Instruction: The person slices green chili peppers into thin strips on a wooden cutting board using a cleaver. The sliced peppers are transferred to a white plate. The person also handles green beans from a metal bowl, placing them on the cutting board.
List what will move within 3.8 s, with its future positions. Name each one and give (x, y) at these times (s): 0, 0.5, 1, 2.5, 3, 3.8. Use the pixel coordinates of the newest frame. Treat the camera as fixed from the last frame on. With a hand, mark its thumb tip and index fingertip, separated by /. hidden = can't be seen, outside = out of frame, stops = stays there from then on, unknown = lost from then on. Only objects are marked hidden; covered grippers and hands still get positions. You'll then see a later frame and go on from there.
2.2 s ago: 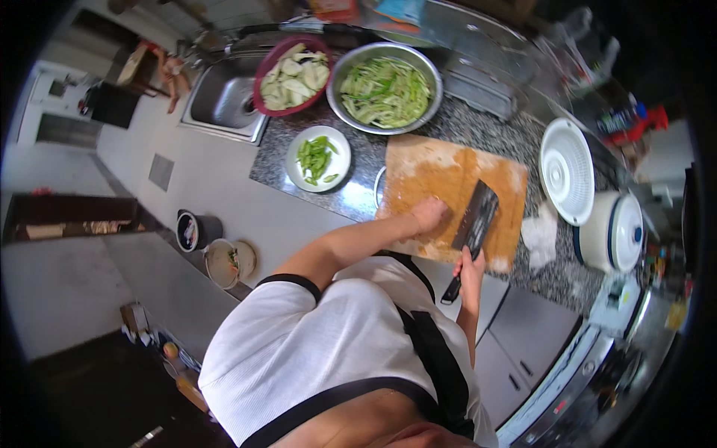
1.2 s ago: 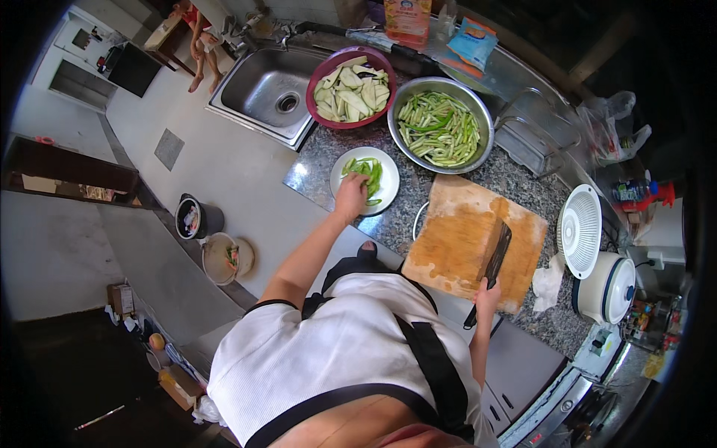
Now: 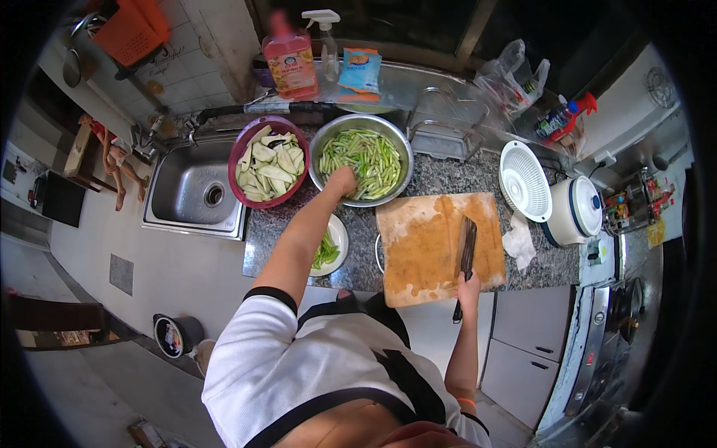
cleaver with black handle: (467, 253) (459, 249) (458, 252) (454, 253) (452, 251) (461, 251)
left hand: (353, 181)/(352, 179) (359, 179)/(364, 170) (333, 154)/(325, 150) (363, 166)/(358, 164) (335, 133)/(340, 134) (337, 134)/(342, 131)

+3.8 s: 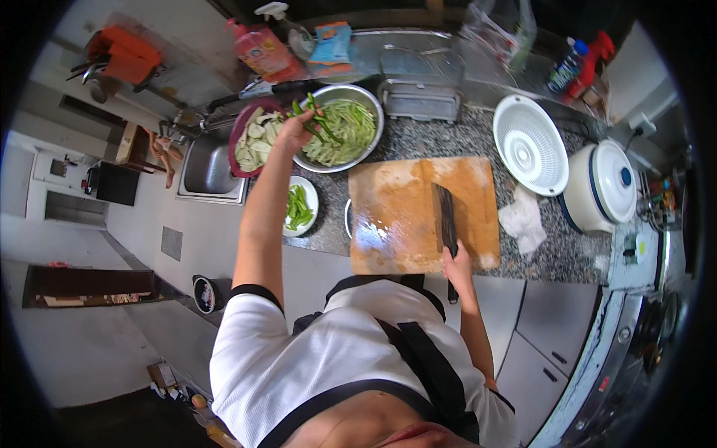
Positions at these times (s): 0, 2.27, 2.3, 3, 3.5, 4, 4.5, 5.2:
thick curved green chili pepper: (299, 111) (413, 215) (412, 214) (403, 210) (396, 208) (407, 200) (405, 207) (394, 217)
long wavy green chili pepper: (318, 121) hidden hidden hidden hidden hidden (407, 219) (407, 219)
long arched green chili pepper: (313, 110) (446, 186) stops
left hand: (309, 109)/(316, 106) (395, 217)/(394, 215) (397, 217)/(395, 215) (387, 215)/(391, 212) (325, 239)/(328, 236) (280, 328)/(280, 327) (236, 318)/(238, 317) (273, 275)/(278, 274)
right hand: (445, 247)/(448, 245) (411, 231)/(418, 210) (407, 229)/(412, 210) (397, 221)/(395, 226) (391, 219)/(388, 208) (394, 208)/(393, 187) (397, 229)/(401, 216) (462, 212)/(463, 206)

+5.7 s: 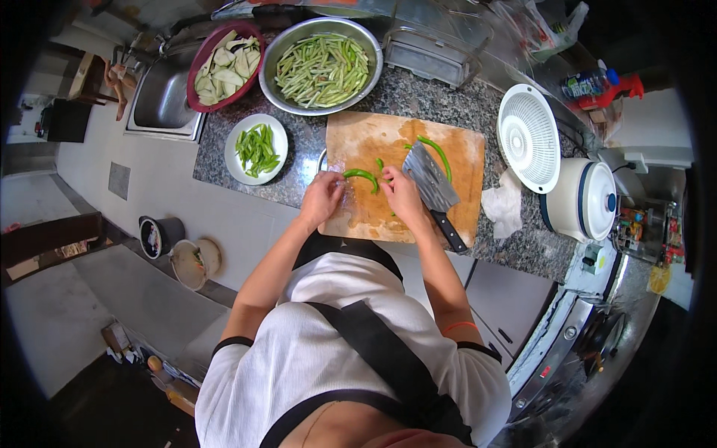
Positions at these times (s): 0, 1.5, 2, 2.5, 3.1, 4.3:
cleaver with black handle: (431, 185) (381, 196) (372, 187) (366, 183) (364, 189) (354, 179)
thick curved green chili pepper: (362, 175) (379, 191) (374, 184) (356, 189) (369, 187) (366, 191)
long wavy green chili pepper: (381, 166) (386, 182) stops
left hand: (337, 188)/(339, 179) (361, 193)/(368, 186) (358, 193)/(366, 188) (347, 194)/(349, 186) stops
right hand: (385, 183)/(386, 176) (388, 231)/(402, 228) (382, 224)/(395, 219) (377, 215)/(389, 208) (381, 221)/(390, 214) (371, 206)/(379, 200)

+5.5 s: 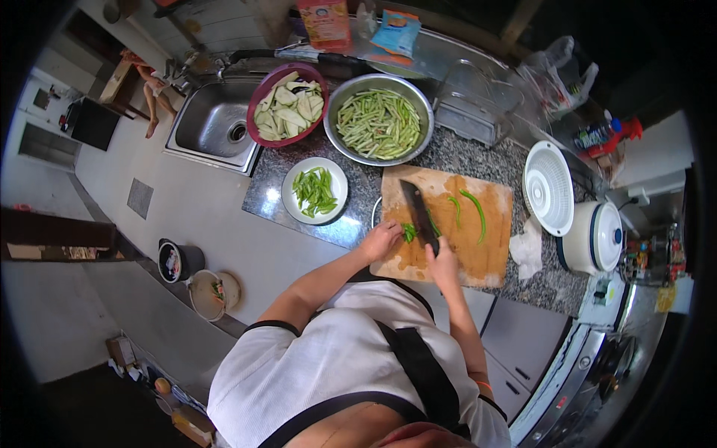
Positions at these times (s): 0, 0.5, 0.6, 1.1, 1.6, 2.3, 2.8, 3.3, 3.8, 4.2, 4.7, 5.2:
cleaver with black handle: (420, 216) (472, 233) (471, 234) (437, 225) (428, 222) (419, 217) (461, 216) (454, 191) (433, 219) (424, 243) (417, 238) (411, 230)
long wavy green chili pepper: (435, 228) (440, 238) (445, 232) (398, 239) (401, 236) (416, 243) (393, 243) (393, 243) (393, 243) (411, 242) stops
left hand: (400, 236)/(401, 232) (425, 218)/(431, 215) (426, 216)/(431, 213) (367, 240)/(369, 236) (370, 240)/(371, 236) (404, 245)/(408, 241) (426, 237)/(428, 231) (264, 281)/(268, 282) (319, 235)/(324, 236) (408, 244)/(411, 239) (406, 241)/(408, 237) (404, 239)/(403, 236)
right hand: (428, 245)/(436, 242) (466, 264)/(469, 270) (467, 265)/(470, 270) (442, 255)/(450, 254) (437, 247)/(446, 244) (425, 246)/(433, 244) (461, 244)/(463, 242) (459, 215)/(462, 207) (442, 246)/(449, 246) (437, 273)/(445, 269) (431, 265)/(439, 261) (426, 257)/(434, 254)

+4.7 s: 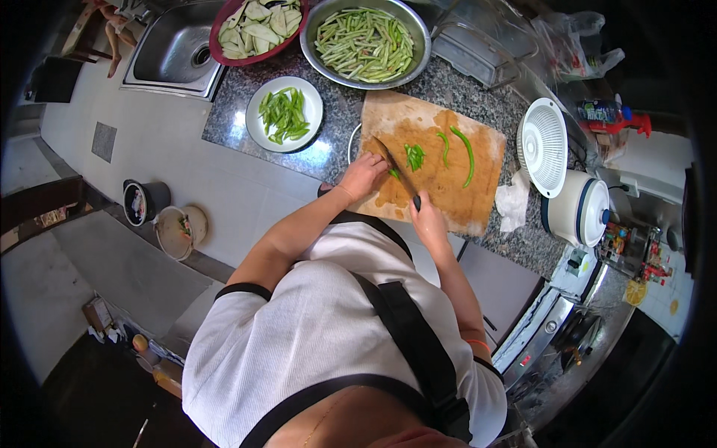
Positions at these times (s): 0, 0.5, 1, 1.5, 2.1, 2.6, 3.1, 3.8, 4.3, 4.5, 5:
cleaver with black handle: (398, 171) (391, 163) (388, 161) (391, 159) (392, 155) (383, 147) (386, 155) (387, 159) (393, 158) (387, 167) (460, 171)
long wavy green chili pepper: (393, 172) (389, 171) (383, 167) (387, 168) (383, 164) (380, 160) hidden hidden (376, 152) hidden hidden
left hand: (385, 174)/(387, 170) (383, 171)/(382, 168) (373, 164)/(374, 159) (380, 165)/(381, 161) (377, 162)/(378, 159) (375, 155)/(376, 151) (373, 158)/(374, 155) (370, 160)/(374, 156) (364, 146)/(368, 138) (341, 139)/(342, 131) (420, 133)/(424, 129)
right hand: (412, 203)/(420, 199) (407, 193)/(416, 191) (404, 191)/(413, 191) (405, 190)/(413, 188) (404, 188)/(412, 185) (396, 178)/(405, 176) (399, 185)/(407, 180) (397, 190)/(404, 189) (406, 192)/(414, 190) (403, 195)/(410, 193) (460, 204)/(462, 200)

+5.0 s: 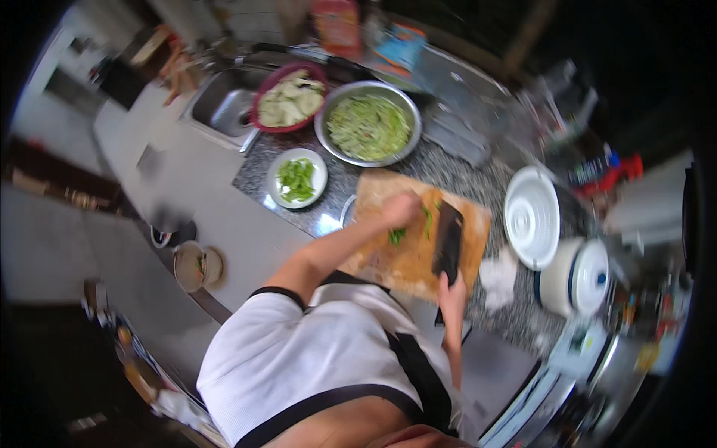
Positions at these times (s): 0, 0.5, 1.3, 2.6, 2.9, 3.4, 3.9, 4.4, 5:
cleaver with black handle: (447, 246) (450, 238) (394, 239) (387, 231) (386, 228) (386, 233) (381, 227) (372, 227) (366, 229)
small thin green chili pepper: (427, 220) (410, 227) (380, 240) (379, 236) (377, 235) (374, 235) (372, 234) hidden hidden
left hand: (414, 210)/(418, 207) (403, 224)/(405, 218) (373, 237)/(375, 233) (376, 240)/(377, 238) (375, 243)/(377, 240) (369, 237)/(371, 232) (368, 238)/(370, 234) (366, 237)/(368, 235) (345, 219)/(346, 217)
right hand: (443, 277)/(447, 274) (449, 267)/(451, 266) (404, 266)/(413, 265) (401, 253)/(408, 252) (397, 254)/(405, 252) (398, 262)/(407, 258) (390, 255)/(399, 253) (385, 252)/(393, 249) (380, 255)/(387, 252)

